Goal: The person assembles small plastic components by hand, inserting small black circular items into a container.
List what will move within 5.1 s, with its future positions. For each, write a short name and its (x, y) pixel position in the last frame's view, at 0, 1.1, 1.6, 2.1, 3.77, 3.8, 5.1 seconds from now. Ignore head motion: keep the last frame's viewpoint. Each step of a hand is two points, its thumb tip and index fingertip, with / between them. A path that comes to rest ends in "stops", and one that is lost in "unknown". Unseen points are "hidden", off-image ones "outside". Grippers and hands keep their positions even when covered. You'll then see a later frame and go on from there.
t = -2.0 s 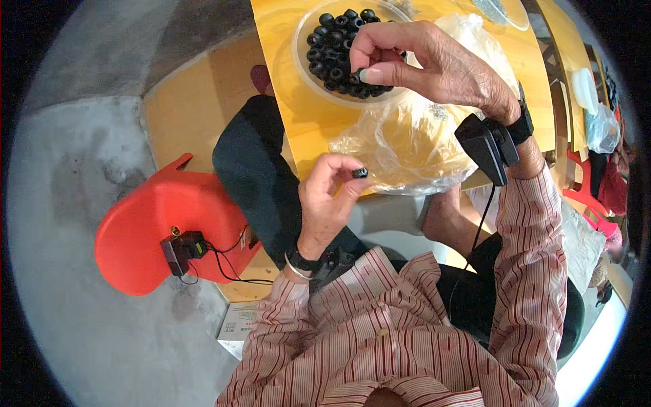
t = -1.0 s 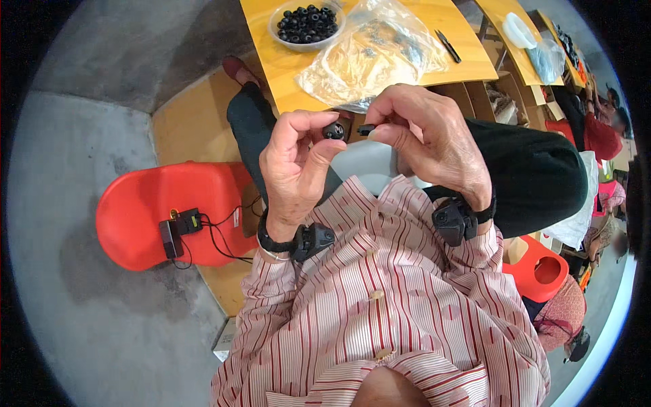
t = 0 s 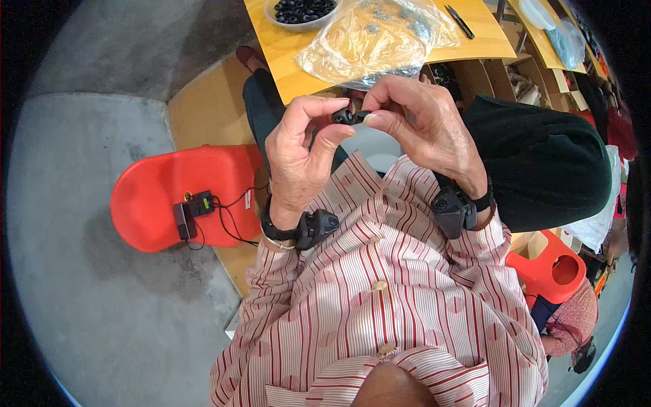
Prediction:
black round plastic housing: (343, 117) (341, 118) (337, 121) (339, 121) (348, 122) (349, 122) (350, 130)
small black plastic plunger: (361, 116) (355, 119) (353, 125) (352, 125) (356, 125) (357, 125) hidden
left hand: (351, 126)/(339, 105) (351, 127)/(340, 105) (348, 128)/(345, 108) (345, 128)/(350, 112) (343, 140)/(362, 109) (342, 140)/(363, 110) (361, 162)/(352, 113)
right hand: (365, 123)/(373, 107) (353, 127)/(358, 116) (352, 131)/(351, 125) (352, 132)/(350, 130) (360, 121)/(348, 121) (362, 122)/(350, 122) (344, 145)/(363, 128)

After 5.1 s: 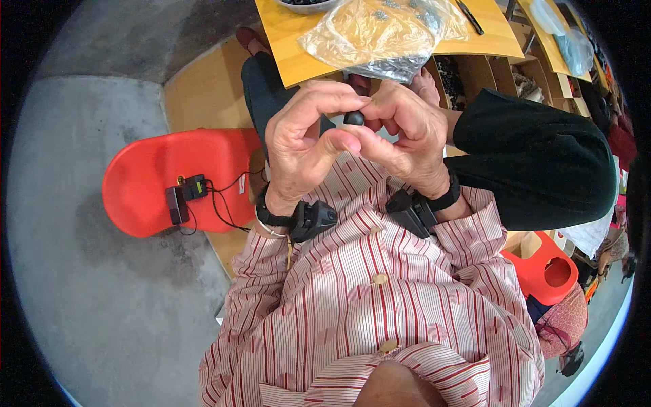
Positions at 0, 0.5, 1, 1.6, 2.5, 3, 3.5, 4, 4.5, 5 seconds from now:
black round plastic housing: (354, 119) (366, 111) (371, 119) (371, 120) hidden hidden hidden hidden hidden hidden
left hand: (365, 154)/(357, 101) (368, 129)/(366, 95) (373, 130)/(376, 105) (375, 131)/(378, 108) (432, 51)/(423, 48) (387, 50)/(387, 54) (317, 37)/(316, 39) (293, 4)/outside outside (340, 46)/(338, 39)
right hand: (346, 134)/(367, 118) (377, 118)/(363, 112) (379, 129)/(360, 112) (372, 123)/(368, 120) (329, 158)/(336, 146) (332, 172)/(342, 159) (337, 165)/(346, 155) (336, 164)/(346, 158) (338, 125)/(348, 120) (401, 22)/(402, 23)

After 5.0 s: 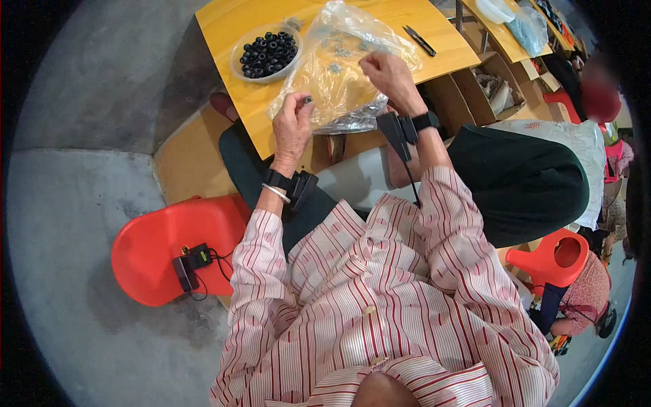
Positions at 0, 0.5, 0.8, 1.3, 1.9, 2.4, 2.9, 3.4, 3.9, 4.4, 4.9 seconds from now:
black round plastic housing: (307, 100) (307, 102) (307, 102) (301, 105) (305, 148) (313, 154) (316, 156) (309, 158) (306, 137) (304, 122) (311, 134)
small metal spring: hidden hidden (357, 53) (338, 58) (319, 135) (314, 147) (311, 151) (309, 156) (307, 135) (307, 121) (313, 133)
left hand: (309, 105)/(306, 98) (310, 106)/(305, 98) (311, 107)/(306, 99) (307, 111)/(302, 102) (313, 158)/(302, 141) (322, 160)/(306, 152) (332, 163)/(310, 157) (318, 163)/(308, 155) (306, 125)/(297, 118) (308, 126)/(302, 120) (313, 138)/(307, 131)
right hand: (360, 66)/(362, 66) (357, 54)/(359, 49) (359, 56)/(360, 52) (347, 63)/(346, 59) (338, 139)/(338, 128) (336, 148)/(333, 137) (347, 164)/(326, 147) (344, 155)/(318, 145) (320, 124)/(301, 118) (310, 67)/(305, 61) (291, 64)/(288, 64)

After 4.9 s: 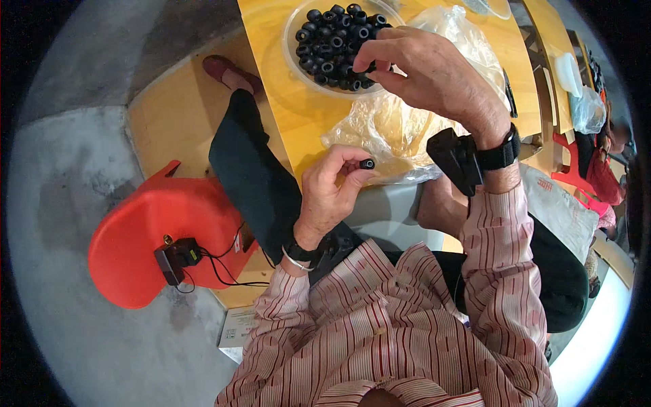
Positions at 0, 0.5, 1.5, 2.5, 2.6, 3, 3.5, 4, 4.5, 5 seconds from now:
black round plastic housing: (366, 164) (370, 173) (370, 170) (371, 167) (371, 166) (370, 165) (350, 160) (295, 138) (299, 120) (303, 67)
small metal spring: (369, 164) (373, 173) (373, 170) (374, 167) (374, 166) (372, 165) (351, 160) (290, 139) (294, 122) (304, 64)
small black plastic plunger: hidden hidden hidden hidden hidden hidden (357, 75) (321, 142) (332, 131) (397, 38)
left hand: (368, 169)/(362, 158) (371, 180)/(365, 167) (371, 176)/(364, 164) (373, 174)/(367, 163) (372, 173)/(365, 162) (371, 170)/(364, 159) (358, 167)/(346, 155) (298, 144)/(287, 134) (301, 126)/(284, 121) (315, 68)/(294, 67)
right hand: (377, 67)/(370, 63) (395, 76)/(384, 81) (382, 75)/(372, 72) (382, 83)/(370, 77) (377, 84)/(369, 80) (375, 78)/(373, 70) (371, 75)/(366, 64) (342, 149)/(329, 130) (340, 144)/(339, 121) (405, 34)/(407, 38)

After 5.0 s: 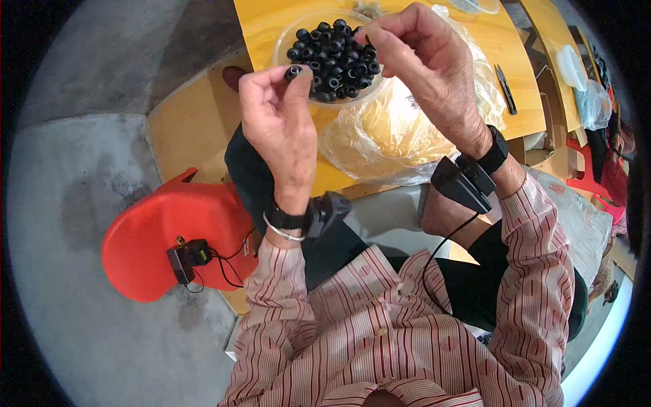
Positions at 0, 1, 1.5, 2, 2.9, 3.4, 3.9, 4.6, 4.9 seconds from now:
black round plastic housing: (294, 73) (375, 231) (416, 281) (423, 272) (422, 270) (422, 267) (416, 272) (404, 282) (402, 282)
small metal spring: (295, 71) (379, 231) (420, 280) (427, 271) hidden hidden hidden hidden hidden
small black plastic plunger: (368, 40) (434, 243) (451, 274) (441, 270) (436, 271) (434, 266) (428, 278) (413, 287) (408, 285)
left hand: (304, 74)/(287, 74) (377, 240)/(367, 223) (417, 284)/(415, 272) (418, 273)/(424, 266) (411, 270)/(421, 270) (410, 267)/(420, 268) (412, 270)/(420, 270) (407, 279)/(410, 275) (408, 287)/(408, 278)
right hand: (373, 35)/(379, 39) (449, 242)/(436, 216) (457, 277)/(445, 262) (445, 275)/(443, 259) (437, 274)/(439, 263) (434, 269)/(435, 257) (426, 284)/(431, 271) (408, 298)/(418, 271) (402, 299)/(398, 270)

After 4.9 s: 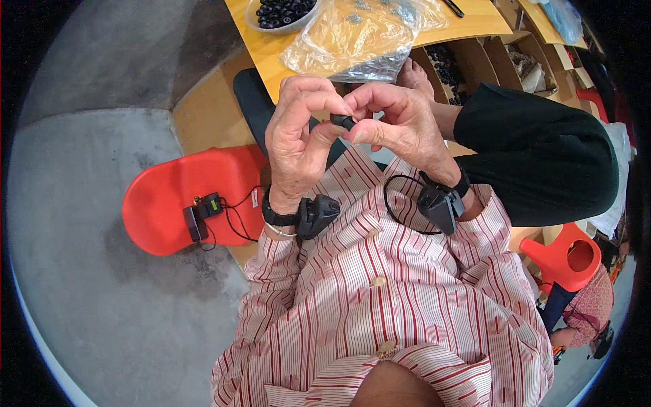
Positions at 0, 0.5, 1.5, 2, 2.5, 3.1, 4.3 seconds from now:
black round plastic housing: (340, 119) (343, 133) (338, 138) (336, 140) (331, 135) (335, 147) (329, 130)
left hand: (349, 124)/(343, 110) (350, 134)/(346, 121) (314, 135)/(316, 116) (336, 140)/(333, 121) (327, 134)/(327, 117) (330, 145)/(320, 122) (324, 129)/(328, 115)
right hand: (344, 137)/(339, 115) (340, 151)/(347, 133) (334, 159)/(350, 136) (340, 155)/(342, 132) (340, 157)/(340, 126) (343, 160)/(334, 135) (344, 142)/(351, 119)

